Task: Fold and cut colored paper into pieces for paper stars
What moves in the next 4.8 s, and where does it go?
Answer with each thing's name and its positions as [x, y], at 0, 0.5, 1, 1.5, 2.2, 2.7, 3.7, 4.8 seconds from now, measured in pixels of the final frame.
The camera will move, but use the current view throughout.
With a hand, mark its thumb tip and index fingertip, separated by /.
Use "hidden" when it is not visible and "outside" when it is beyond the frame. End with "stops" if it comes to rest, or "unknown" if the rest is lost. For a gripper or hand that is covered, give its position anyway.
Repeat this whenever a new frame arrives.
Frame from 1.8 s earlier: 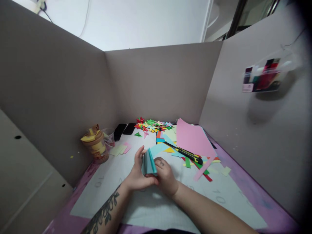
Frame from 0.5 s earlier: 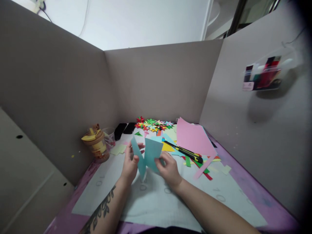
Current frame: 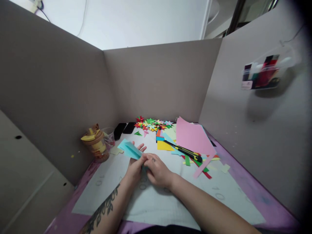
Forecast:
light blue paper strips: [132, 150] [133, 154] [138, 150] [135, 148] [149, 154] [149, 154] [148, 151] [147, 149]
left hand: [144, 154]/[141, 144] [136, 150]/[131, 139] [147, 157]/[143, 145] [133, 144]/[128, 135] [140, 156]/[140, 148] [139, 154]/[139, 146] [135, 149]/[133, 147] [152, 144]/[153, 137]
right hand: [149, 171]/[141, 166] [140, 181]/[145, 150] [140, 178]/[146, 146] [152, 154]/[150, 150] [160, 154]/[158, 147] [161, 152]/[159, 143] [165, 150]/[164, 153] [160, 151]/[159, 144]

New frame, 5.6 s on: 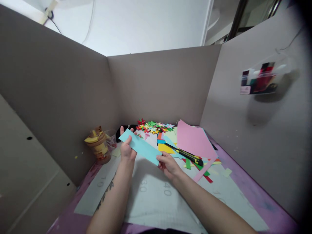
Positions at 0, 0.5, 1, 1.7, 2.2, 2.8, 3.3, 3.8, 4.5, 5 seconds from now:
light blue paper strips: [141, 148] [143, 152] [141, 154] [141, 151] [144, 148] [148, 156] [150, 148] [155, 148] stops
left hand: [132, 134]/[127, 127] [134, 138]/[129, 133] [130, 139]/[127, 137] [135, 138]/[128, 132] [144, 142]/[145, 140] [140, 140]/[150, 142] [149, 145]/[153, 144] [152, 146]/[159, 147] [157, 152]/[160, 149] [158, 153]/[160, 149]
right hand: [156, 157]/[158, 156] [152, 159]/[153, 156] [159, 162]/[156, 151] [149, 167]/[149, 158] [150, 164]/[151, 153] [158, 163]/[151, 164] [158, 159]/[156, 163] [160, 153]/[164, 151] [160, 154]/[163, 152] [162, 150]/[163, 150]

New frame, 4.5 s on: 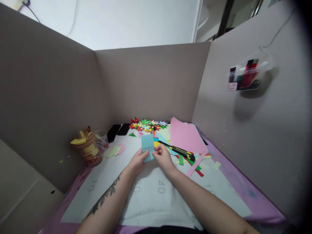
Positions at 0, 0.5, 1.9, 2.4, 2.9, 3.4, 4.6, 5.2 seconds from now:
left hand: [150, 151]/[153, 147] [151, 152]/[153, 147] [147, 149]/[145, 155] [153, 157]/[150, 153] [151, 155]/[148, 155] [150, 153]/[147, 153] [147, 149]/[147, 153] [144, 147]/[140, 141]
right hand: [153, 152]/[157, 150] [155, 149]/[156, 148] [155, 149]/[157, 152] [158, 147]/[160, 151] [158, 146]/[160, 150] [149, 154]/[152, 149] [156, 149]/[155, 150] [151, 156]/[152, 157]

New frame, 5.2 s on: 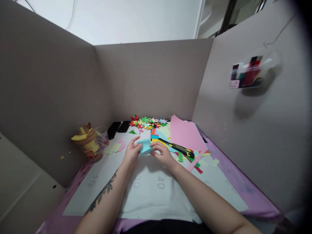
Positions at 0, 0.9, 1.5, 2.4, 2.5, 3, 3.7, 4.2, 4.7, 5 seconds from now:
left hand: [144, 144]/[140, 138] [147, 146]/[147, 142] [145, 144]/[146, 141] [136, 139]/[144, 138] [136, 139]/[143, 140] [138, 141]/[144, 142] [137, 141]/[147, 142] [136, 141]/[147, 142] [149, 149]/[148, 142] [150, 151]/[149, 142]
right hand: [151, 153]/[152, 154] [153, 149]/[157, 152] [153, 148]/[156, 151] [150, 152]/[152, 153] [149, 154]/[151, 155] [149, 154]/[150, 154] [148, 150]/[151, 153] [148, 151]/[151, 152] [148, 151]/[153, 151] [151, 150]/[152, 147]

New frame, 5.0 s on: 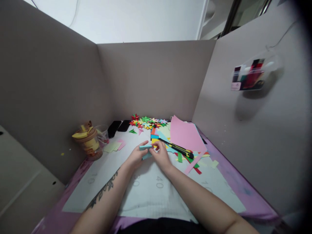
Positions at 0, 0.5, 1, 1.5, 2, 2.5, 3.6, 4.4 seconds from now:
left hand: [150, 150]/[149, 142] [151, 153]/[151, 149] [150, 148]/[148, 148] [150, 149]/[150, 147] [151, 150]/[146, 144] [151, 151]/[147, 145] [150, 150]/[150, 149] [150, 150]/[150, 148]

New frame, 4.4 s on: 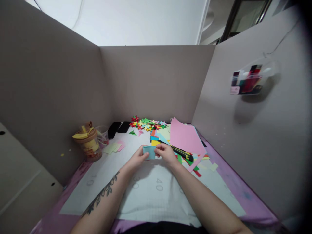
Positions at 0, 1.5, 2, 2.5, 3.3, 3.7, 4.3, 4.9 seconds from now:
light blue paper strips: [149, 152] [146, 151] [149, 152] [149, 154] [149, 152] [151, 146] stops
left hand: [150, 152]/[150, 149] [148, 151]/[146, 148] [150, 153]/[148, 149] [151, 158]/[152, 147] [147, 149]/[148, 149] [149, 150]/[146, 143] [145, 147]/[146, 144] [147, 148]/[149, 144]
right hand: [154, 149]/[155, 150] [152, 149]/[153, 151] [152, 150]/[153, 148] [151, 152]/[150, 155] [155, 149]/[153, 150] [155, 147]/[157, 149] stops

